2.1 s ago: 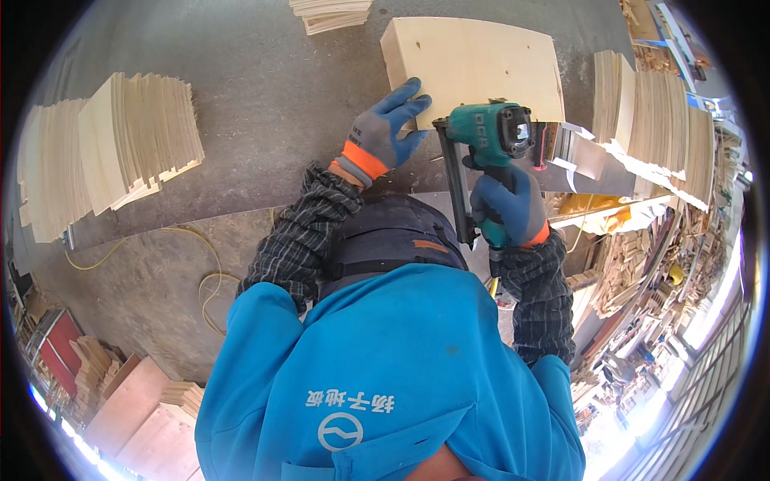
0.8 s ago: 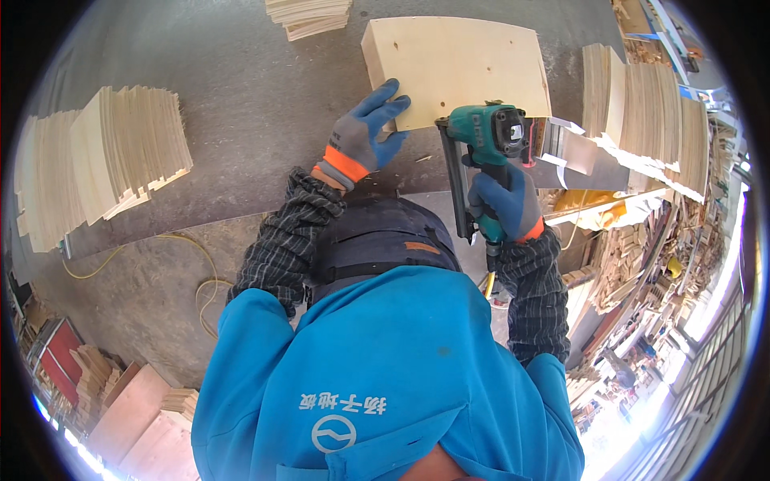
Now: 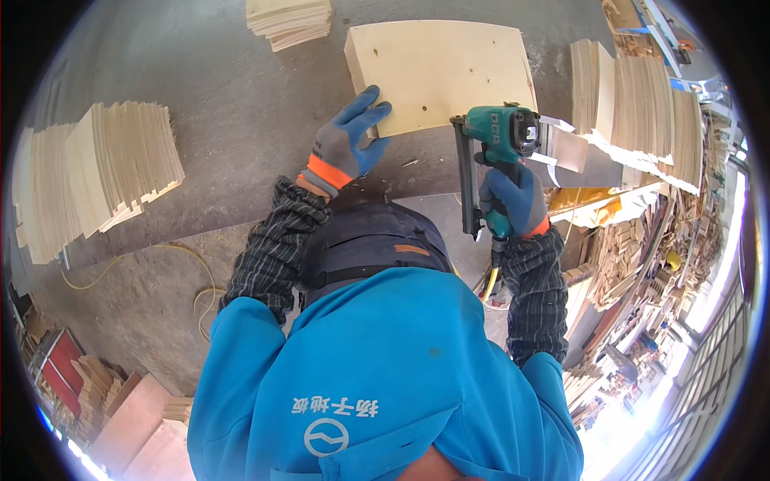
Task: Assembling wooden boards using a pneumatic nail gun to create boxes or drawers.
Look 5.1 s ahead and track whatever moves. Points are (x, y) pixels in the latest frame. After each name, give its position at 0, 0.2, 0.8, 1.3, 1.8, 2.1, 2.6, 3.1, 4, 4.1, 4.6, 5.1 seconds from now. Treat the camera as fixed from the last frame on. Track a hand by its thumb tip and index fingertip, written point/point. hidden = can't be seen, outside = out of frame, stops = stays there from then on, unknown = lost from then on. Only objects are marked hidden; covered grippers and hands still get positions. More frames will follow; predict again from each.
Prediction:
plywood box: (440, 75) (440, 75) (440, 75) (440, 75) (440, 75) (440, 75) (440, 75) (440, 75) (452, 75) (450, 77) (423, 108) (428, 63)
teal pneumatic nail gun: (496, 154) (509, 156) (517, 154) (535, 151) (535, 150) (559, 153) (549, 150) (549, 149) (506, 198) (486, 195) (465, 181) (533, 153)
right hand: (495, 172)/(483, 158) (508, 172)/(494, 159) (515, 167)/(503, 155) (537, 162)/(525, 151) (537, 164)/(527, 158) (560, 160)/(553, 159) (550, 158)/(540, 152) (550, 157)/(542, 154) (504, 205)/(498, 202) (484, 202)/(480, 193) (462, 204)/(463, 187) (524, 169)/(518, 163)

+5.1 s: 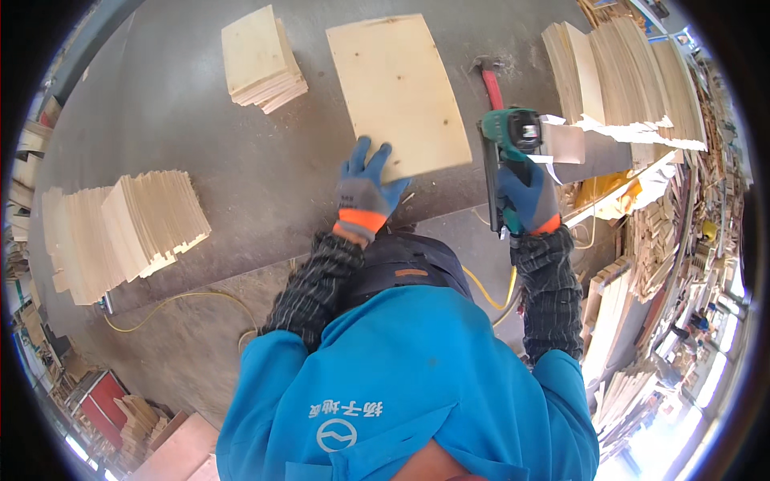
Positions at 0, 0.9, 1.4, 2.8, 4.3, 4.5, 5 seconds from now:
teal pneumatic nail gun: (510, 156) (446, 183) (447, 182) (468, 180) (494, 171) (496, 172) (517, 166)
right hand: (503, 174)/(499, 169) (444, 204)/(439, 199) (442, 202)/(435, 194) (460, 201)/(455, 199) (491, 185)/(483, 180) (493, 186)/(486, 180) (513, 180)/(501, 171)

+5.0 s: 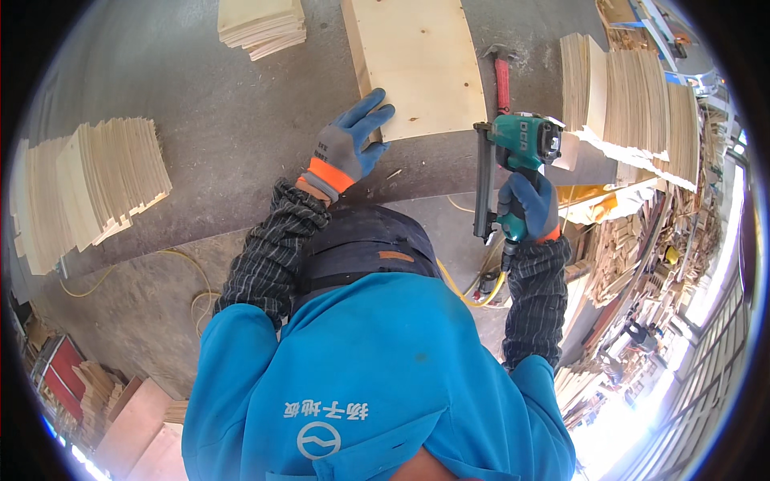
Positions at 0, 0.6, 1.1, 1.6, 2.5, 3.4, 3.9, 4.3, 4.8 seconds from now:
plywood box: (415, 63) (415, 63) (415, 63) (415, 63) (415, 63) (415, 63) (422, 33) (410, 26) (388, 44)
teal pneumatic nail gun: (517, 164) (515, 163) (522, 174) (475, 164) (474, 168) (522, 62) stops
left hand: (384, 142)/(394, 110) (385, 142)/(392, 111) (383, 143)/(392, 111) (388, 123)/(357, 88) (396, 111)/(374, 82) (386, 99)/(364, 71) (382, 96)/(377, 76) (321, 85)/(345, 78) (321, 101)/(343, 97)
right hand: (515, 178)/(502, 165) (512, 175)/(504, 179) (513, 177)/(509, 173) (458, 183)/(485, 156) (461, 184)/(486, 162) (520, 73)/(523, 52) (465, 81)/(479, 65) (465, 100)/(488, 75) (403, 143)/(398, 114)

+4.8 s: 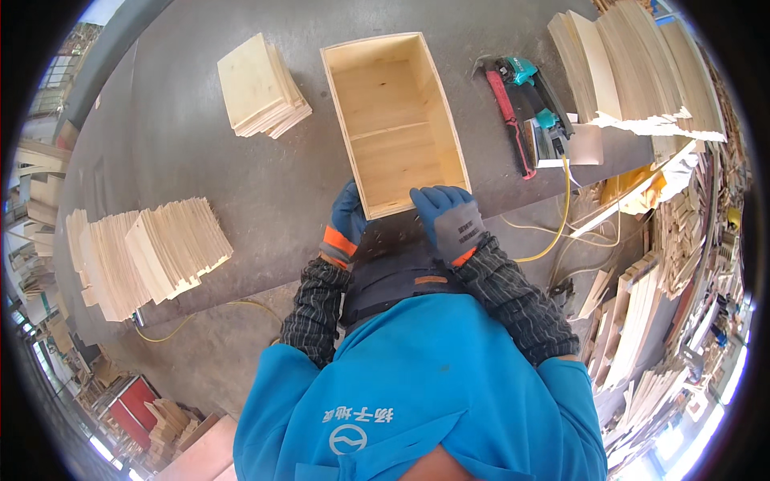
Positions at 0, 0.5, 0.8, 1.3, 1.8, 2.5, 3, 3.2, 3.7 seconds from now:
plywood box: (395, 124) (385, 123) (386, 124) (386, 134) (382, 121) (400, 102) (302, 251) (307, 268) (332, 262)
left hand: (355, 186)/(374, 175) (352, 170)/(341, 160) (348, 128)/(330, 120) (337, 133)/(333, 120) (339, 128)/(335, 116) (375, 140)/(352, 111) (343, 294)/(311, 316) (340, 291)/(323, 313) (348, 274)/(348, 289)
right hand: (429, 216)/(419, 192) (437, 205)/(435, 177) (489, 197)/(496, 173) (491, 209)/(496, 190) (473, 170)/(473, 158) (461, 171)/(454, 164) (368, 201)/(358, 184) (338, 210)/(329, 205) (342, 215)/(337, 219)

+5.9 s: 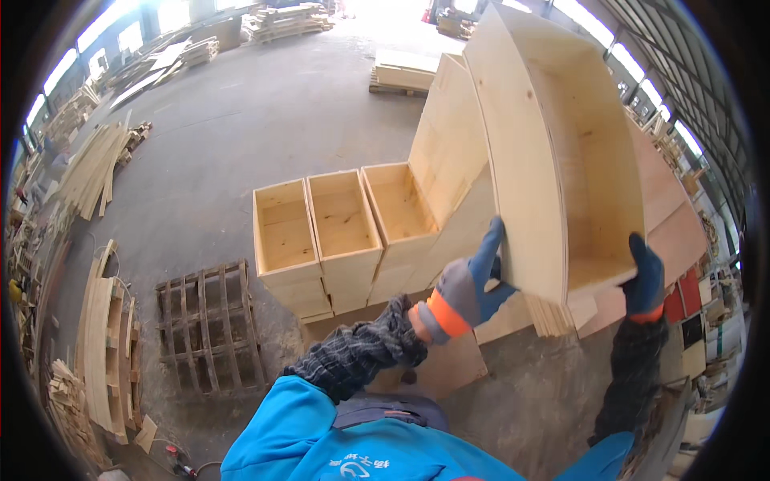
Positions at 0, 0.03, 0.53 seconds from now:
plywood box: (556, 162) (553, 145) (535, 84)
left hand: (506, 292)/(496, 220) (516, 272)/(501, 201) (526, 135)/(501, 111)
right hand: (635, 243)/(616, 241) (639, 221)/(616, 221) (585, 114)/(582, 91)

